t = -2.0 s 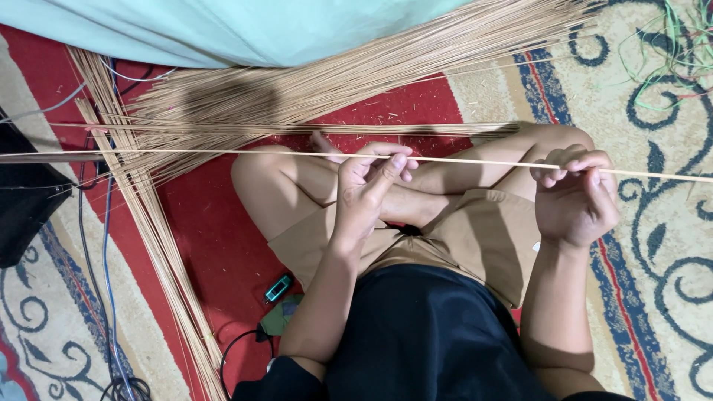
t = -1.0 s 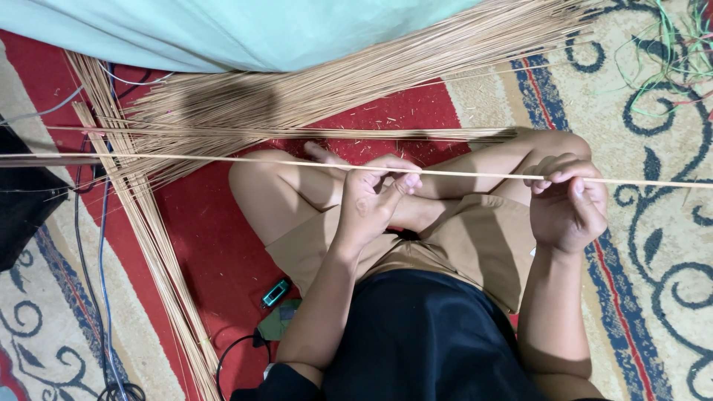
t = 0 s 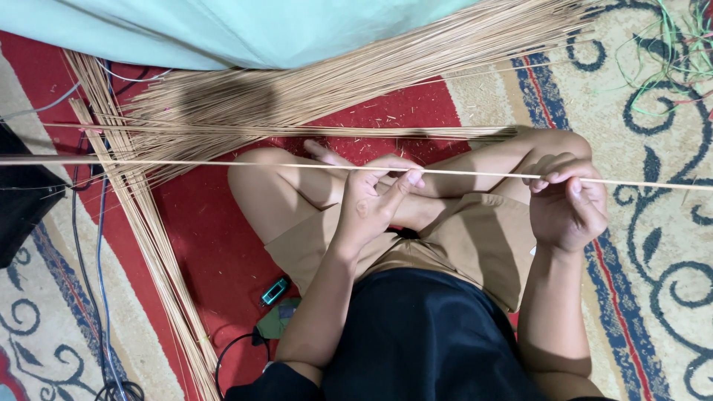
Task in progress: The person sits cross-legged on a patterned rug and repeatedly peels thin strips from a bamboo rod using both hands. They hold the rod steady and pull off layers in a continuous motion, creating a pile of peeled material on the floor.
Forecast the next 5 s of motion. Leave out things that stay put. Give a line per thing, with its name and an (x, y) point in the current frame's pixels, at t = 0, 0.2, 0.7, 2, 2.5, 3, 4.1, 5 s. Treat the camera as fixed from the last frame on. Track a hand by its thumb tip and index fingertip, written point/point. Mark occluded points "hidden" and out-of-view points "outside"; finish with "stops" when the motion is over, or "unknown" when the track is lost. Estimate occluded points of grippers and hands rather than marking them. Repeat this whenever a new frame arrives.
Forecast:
long thin bamboo strip: (356, 168) (356, 169) (354, 169) (352, 179) stops
left hand: (419, 174)/(424, 173) (421, 178)/(426, 175) (421, 176)/(426, 178) (418, 183)/(429, 187) (419, 179)/(425, 176) (422, 179)/(426, 181) (427, 182)/(444, 182) (415, 180)/(438, 180)
right hand: (571, 182)/(551, 181) (571, 182)/(551, 181) (572, 183)/(553, 182) (583, 178)/(566, 174) (573, 179)/(554, 177) (561, 183)/(543, 179) (536, 183)/(519, 176) (566, 184)/(548, 178)

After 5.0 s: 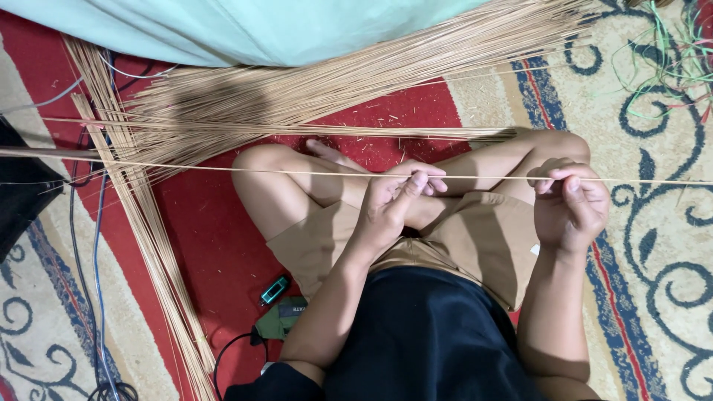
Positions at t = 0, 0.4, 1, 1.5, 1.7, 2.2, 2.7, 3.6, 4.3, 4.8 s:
long thin bamboo strip: (362, 175) (361, 163) (360, 164) (363, 166) (364, 164) (365, 166) (359, 169) (348, 175) (308, 178) (292, 173)
left hand: (423, 175)/(445, 175) (400, 162)/(421, 164) (403, 163)/(422, 166) (422, 164)/(434, 164) (416, 162)/(429, 163) (422, 166)/(433, 164) (443, 177)/(443, 169) (421, 173)/(427, 172) (446, 182)/(449, 177) (462, 183)/(463, 180)
right hand: (570, 181)/(552, 175) (599, 173)/(583, 172) (540, 181)/(521, 173) (545, 177)/(524, 172) (553, 176)/(534, 172) (562, 179)/(542, 172) (535, 182)/(517, 175) (532, 183)/(512, 176) (508, 188)/(487, 181) (507, 195)/(494, 192)

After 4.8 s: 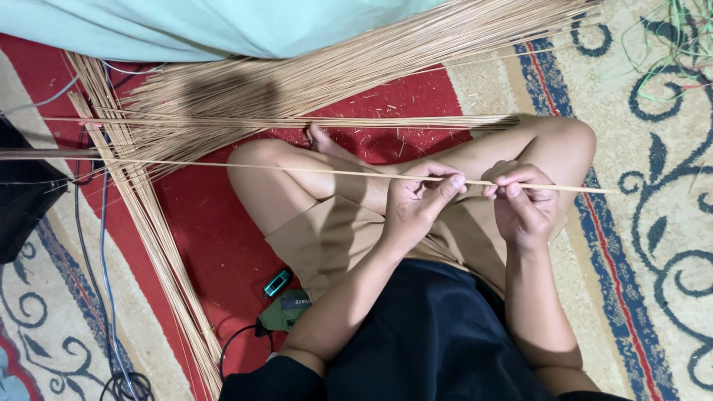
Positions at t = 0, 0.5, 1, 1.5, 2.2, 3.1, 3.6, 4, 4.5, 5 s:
long thin bamboo strip: (290, 169) (340, 172) (367, 173) (370, 172) (398, 170) (441, 179) (470, 169) (419, 172) (394, 182) (384, 170)
left hand: (464, 177)/(465, 173) (452, 171)/(460, 183) (433, 165)/(445, 164) (426, 163)/(445, 172) (427, 165)/(447, 167) (421, 167)/(435, 185) (368, 158)/(395, 176) (393, 163)/(409, 178) (436, 173)/(444, 184) (431, 168)/(439, 180)
right hand: (512, 187)/(499, 184) (540, 170)/(521, 173) (625, 157)/(606, 161) (559, 174)/(539, 179) (544, 175)/(527, 171) (523, 180)/(497, 185) (595, 163)/(565, 165) (563, 172)/(538, 164) (528, 174)/(501, 170) (533, 171)/(509, 167)

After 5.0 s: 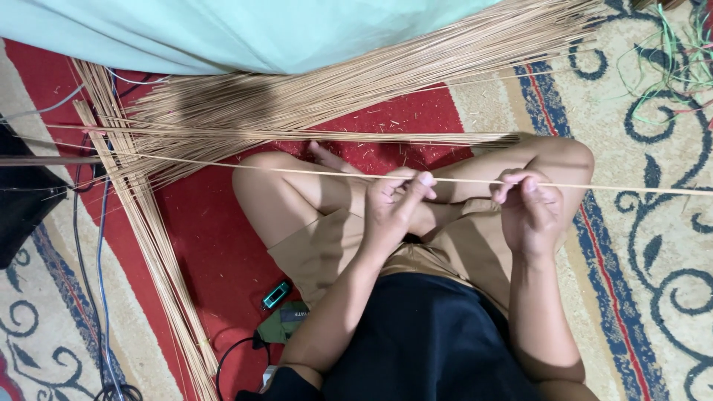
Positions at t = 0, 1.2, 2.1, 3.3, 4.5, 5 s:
long thin bamboo strip: (384, 177) (378, 172) (380, 170) (336, 171) (348, 182) (330, 184)
left hand: (431, 176)/(438, 188) (383, 162)/(396, 169) (362, 160)/(374, 161) (352, 163)/(368, 166) (375, 167)/(395, 173) (408, 169)/(422, 177)
right hand: (530, 182)/(507, 177) (594, 172)/(570, 175) (593, 158)/(574, 154) (591, 158)/(574, 153) (551, 166)/(528, 163) (504, 178)/(487, 175)

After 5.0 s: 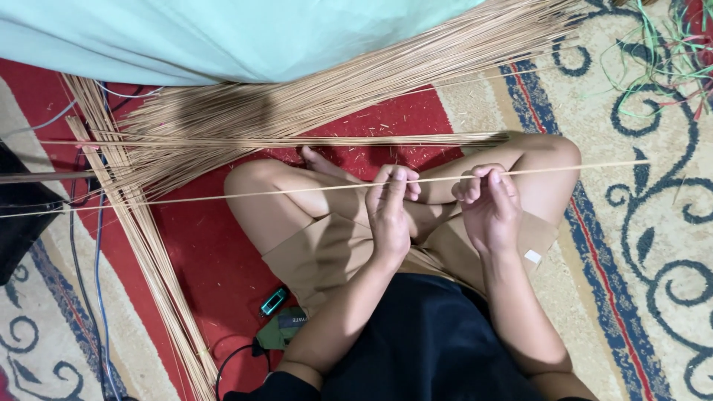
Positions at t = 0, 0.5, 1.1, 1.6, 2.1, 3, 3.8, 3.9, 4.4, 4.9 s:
long thin bamboo strip: (323, 188) (358, 188) (374, 167) (326, 169) (373, 173) (382, 171) (384, 167) (378, 172) (382, 161) (360, 171)
left hand: (399, 170)/(414, 177) (401, 173)/(419, 180) (378, 155)/(398, 160) (391, 161)/(405, 164) (407, 166)/(422, 169) (366, 160)/(387, 162) (353, 160)/(374, 160) (408, 170)/(425, 174) (324, 151)/(345, 154) (442, 178)/(456, 176)
right hand: (496, 175)/(479, 172) (558, 167)/(540, 162) (547, 175)/(525, 171) (532, 175)/(514, 170) (529, 175)/(514, 170) (551, 170)/(535, 165) (558, 175)/(542, 177) (502, 190)/(489, 185) (604, 174)/(587, 178) (505, 192)/(488, 186)

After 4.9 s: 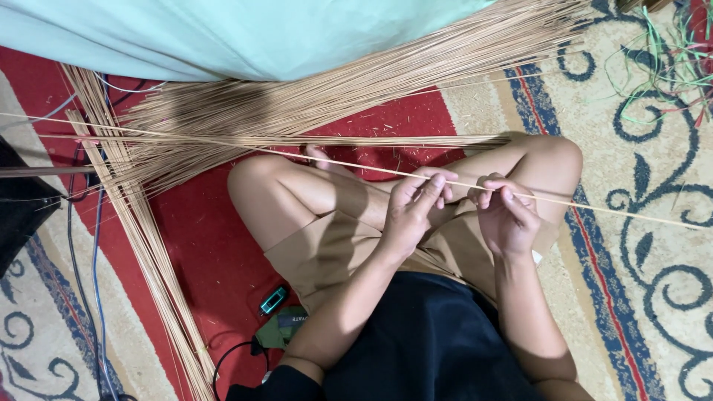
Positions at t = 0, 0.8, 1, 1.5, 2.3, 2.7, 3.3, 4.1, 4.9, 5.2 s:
long thin bamboo strip: (362, 167) (384, 148) (415, 146) (404, 153) (357, 148) (307, 146) (347, 154) (336, 158) (361, 156) (362, 161)
left hand: (444, 175)/(458, 174) (383, 143)/(396, 139) (341, 138)/(352, 132) (372, 145)/(390, 144) (330, 142)/(341, 141) (400, 157)/(418, 162) (362, 149)/(382, 151) (394, 163)/(409, 168) (366, 152)/(379, 153) (404, 163)/(417, 164)
right hand: (506, 191)/(489, 185) (534, 168)/(518, 161) (594, 159)/(585, 158) (541, 165)/(525, 156) (588, 163)/(581, 160) (498, 178)/(479, 173) (552, 178)/(534, 174) (517, 185)/(503, 185) (577, 182)/(562, 181) (554, 186)/(537, 183)

